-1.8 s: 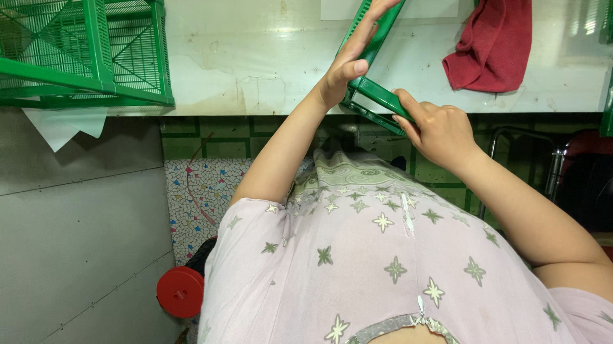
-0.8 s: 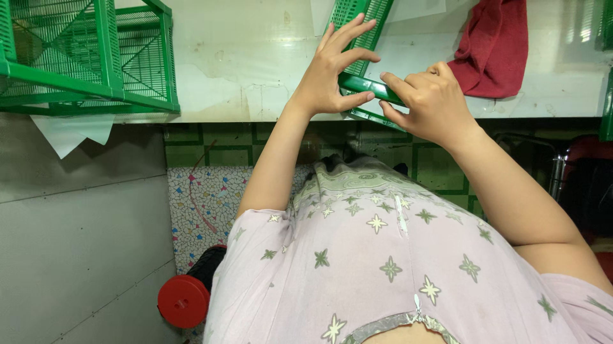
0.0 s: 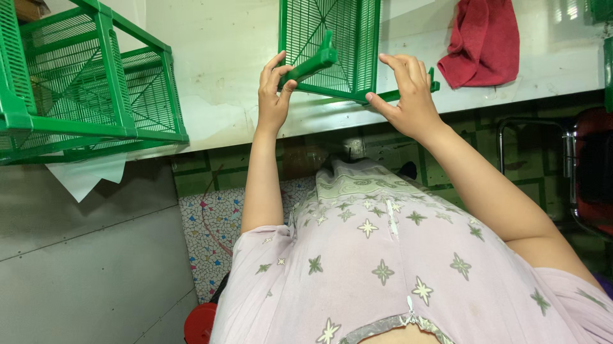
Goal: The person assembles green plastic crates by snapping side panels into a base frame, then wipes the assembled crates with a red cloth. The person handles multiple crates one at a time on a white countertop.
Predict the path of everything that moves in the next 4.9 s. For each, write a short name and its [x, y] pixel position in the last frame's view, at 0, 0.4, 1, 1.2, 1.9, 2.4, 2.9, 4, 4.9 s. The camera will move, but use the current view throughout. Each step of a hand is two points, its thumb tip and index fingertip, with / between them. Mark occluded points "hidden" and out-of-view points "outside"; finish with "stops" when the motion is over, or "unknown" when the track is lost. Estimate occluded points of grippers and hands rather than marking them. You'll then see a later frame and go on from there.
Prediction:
green mesh crate tray: [328, 29] [332, 30] [355, 23] [357, 21] [345, 14] [343, 28] [336, 32] [351, 37] [351, 37]
green plastic corner post: [310, 65] [310, 81] [358, 89] [366, 91] [411, 78] [435, 56] [425, 48] [433, 59] [433, 59]
left hand: [297, 79]/[293, 70] [306, 104]/[301, 92] [348, 109]/[346, 96] [355, 110]/[355, 94] [349, 93]/[351, 72] [359, 114]/[364, 89] [377, 120]/[380, 91] [476, 124]/[498, 93] [494, 119]/[513, 87]
right hand: [370, 97]/[383, 57] [362, 105]/[368, 70] [343, 102]/[361, 87] [354, 99]/[361, 91] [395, 87]/[399, 77] [420, 69]/[421, 59] [413, 65]/[420, 41] [528, 105]/[547, 90] [543, 112]/[542, 97]

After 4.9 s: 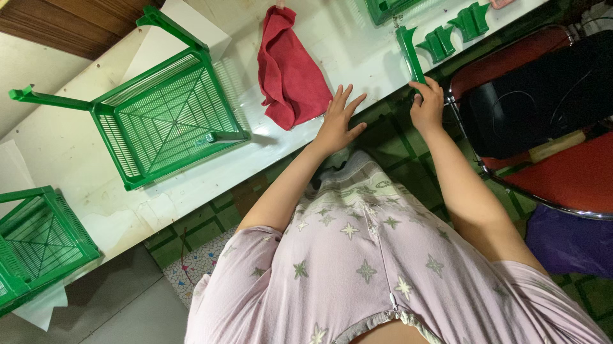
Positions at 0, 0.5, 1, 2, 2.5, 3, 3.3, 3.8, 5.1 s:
green plastic corner post: [412, 57] [366, 63] [288, 90] [253, 108] [247, 107] [237, 94] [242, 91] [250, 102] [262, 103]
red cloth: [290, 75] [290, 75] [290, 75] [294, 86] [288, 115] [286, 148] [285, 148] [293, 124] [291, 124]
left hand: [365, 126]/[364, 94] [363, 118]/[357, 85] [319, 98]/[308, 81] [278, 103]/[283, 92] [280, 105]/[277, 88] [262, 91]/[260, 78] [268, 88]/[265, 74] [281, 97]/[277, 81] [286, 89]/[297, 84]
right hand: [418, 96]/[410, 84] [382, 102]/[381, 93] [332, 129]/[338, 101] [310, 68]/[316, 65] [283, 63]/[290, 56] [277, 119]/[272, 107] [277, 118]/[272, 106] [284, 78]/[286, 67] [286, 87]/[292, 75]

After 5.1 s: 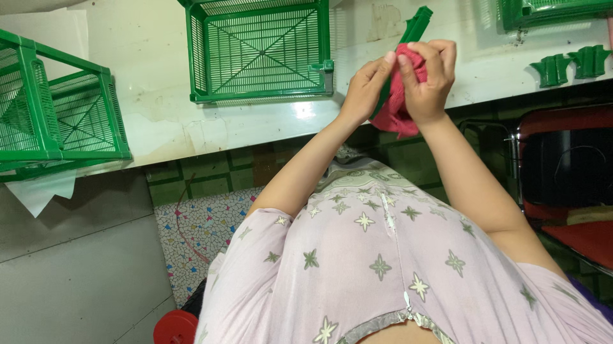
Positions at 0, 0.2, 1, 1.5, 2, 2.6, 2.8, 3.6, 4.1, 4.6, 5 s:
green plastic corner post: [398, 57] [403, 76] [406, 67] [392, 72] [393, 86] [388, 83] [388, 85] [377, 41] [375, 42] [367, 48] [379, 53]
red cloth: [400, 94] [425, 68] [431, 65] [428, 65] [450, 54] [410, 83] [414, 86] [386, 84] [389, 86] [409, 62] [393, 69]
left hand: [391, 60]/[398, 59] [405, 82]/[403, 72] [413, 93]/[401, 71] [401, 76]/[391, 46] [401, 84]/[404, 63] [392, 86]/[395, 66] [393, 87]/[396, 70] [370, 59]/[374, 44] [367, 55]/[379, 44] [368, 57]/[372, 42] [381, 64]/[378, 39]
right hand: [400, 56]/[412, 46] [438, 20]/[450, 13] [444, 30]/[458, 14] [452, 32]/[454, 16] [442, 29]/[453, 13] [410, 51]/[419, 31] [413, 55]/[421, 45] [398, 65]/[397, 46] [375, 96]/[390, 60] [413, 66]/[442, 41] [411, 58]/[442, 27]

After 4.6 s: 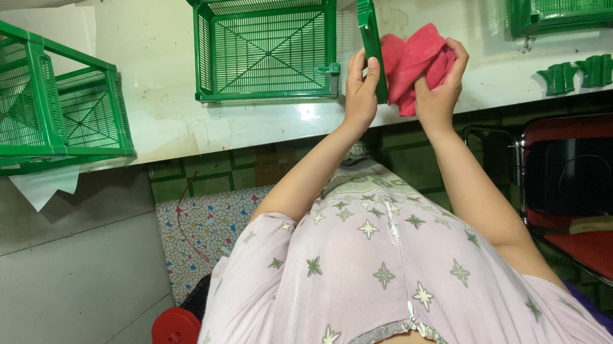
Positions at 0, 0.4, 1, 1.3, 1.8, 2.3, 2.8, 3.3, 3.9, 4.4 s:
green mesh crate tray: [268, 53] [268, 53] [268, 53] [268, 53] [302, 43] [316, 42] [298, 32] [254, 38] [235, 48] [226, 59]
green plastic corner post: [333, 75] [333, 75] hidden hidden hidden [412, 62] [402, 68] [335, 99] [304, 116] [287, 135]
green plastic corner post: [373, 50] [385, 55] [372, 56] [337, 70] [307, 60] [308, 56] [316, 62] [300, 57] [300, 50] [316, 75]
red cloth: [416, 65] [298, 112] stops
left hand: [374, 59]/[378, 44] [387, 66]/[384, 42] [371, 87]/[363, 53] [335, 98]/[325, 65] [247, 75]/[226, 70] [255, 79]/[258, 83] [244, 70]/[244, 70] [200, 48]/[209, 54] [222, 32]/[210, 10] [205, 33]/outside
right hand: [418, 69]/[448, 45] [416, 60]/[448, 30] [379, 57]/[408, 12] [344, 59]/[368, 29] [321, 58]/[336, 40] [335, 66]/[347, 66] [331, 86]/[323, 71] [323, 84]/[313, 67] [322, 70]/[306, 43] [334, 95]/[318, 65]

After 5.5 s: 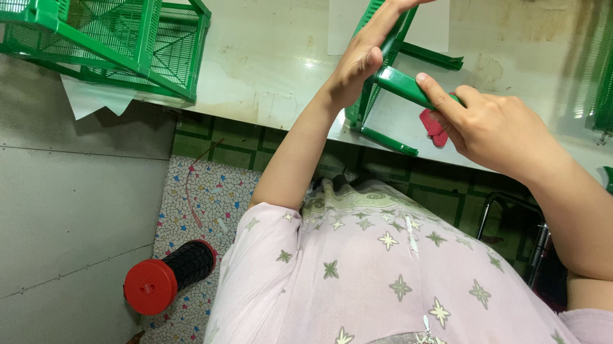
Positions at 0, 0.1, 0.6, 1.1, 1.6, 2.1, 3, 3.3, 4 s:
green mesh crate tray: [378, 57] [376, 57] [365, 60] [359, 72] [330, 69] [315, 67] [327, 65] [336, 67] [317, 51]
green plastic corner post: [388, 141] [387, 142] [381, 144] [381, 143] [373, 138] [379, 130] [399, 116] [402, 116] [384, 99]
green plastic corner post: [420, 93] [416, 91] [399, 91] [393, 89] [333, 58] [261, 38] [245, 71] [256, 78] [225, 63]
red cloth: [437, 127] [437, 127] [437, 127] [437, 127] [437, 127] [437, 127] [437, 127] [437, 127] [454, 117]
left hand: [371, 62]/[415, 5] [372, 66]/[420, 6] [387, 72]/[418, 6] [384, 77]/[381, 48] [319, 49]/[318, 31] [251, 38]/[253, 19] [266, 94]/[267, 76] [268, 93]/[262, 81] [304, 98]/[286, 91]
right hand: [448, 122]/[422, 79] [448, 125]/[422, 77] [436, 113]/[413, 71] [422, 79]/[430, 50] [454, 41]/[435, 33] [386, 116]/[392, 96] [426, 118]/[425, 104] [424, 117]/[426, 101] [447, 114]/[459, 101]

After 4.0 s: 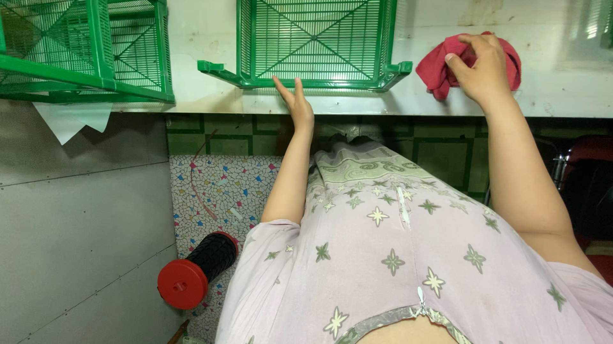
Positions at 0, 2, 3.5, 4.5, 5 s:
red cloth: [465, 65] [302, 28] [266, 30] outside outside
left hand: [295, 79]/[274, 76] [268, 82]/[242, 76] [280, 78]/[266, 56] [285, 80]/[272, 63] [283, 81]/[271, 65]
right hand: [451, 61]/[461, 44] outside [304, 73]/[281, 54] [322, 9]/outside [381, 6]/outside

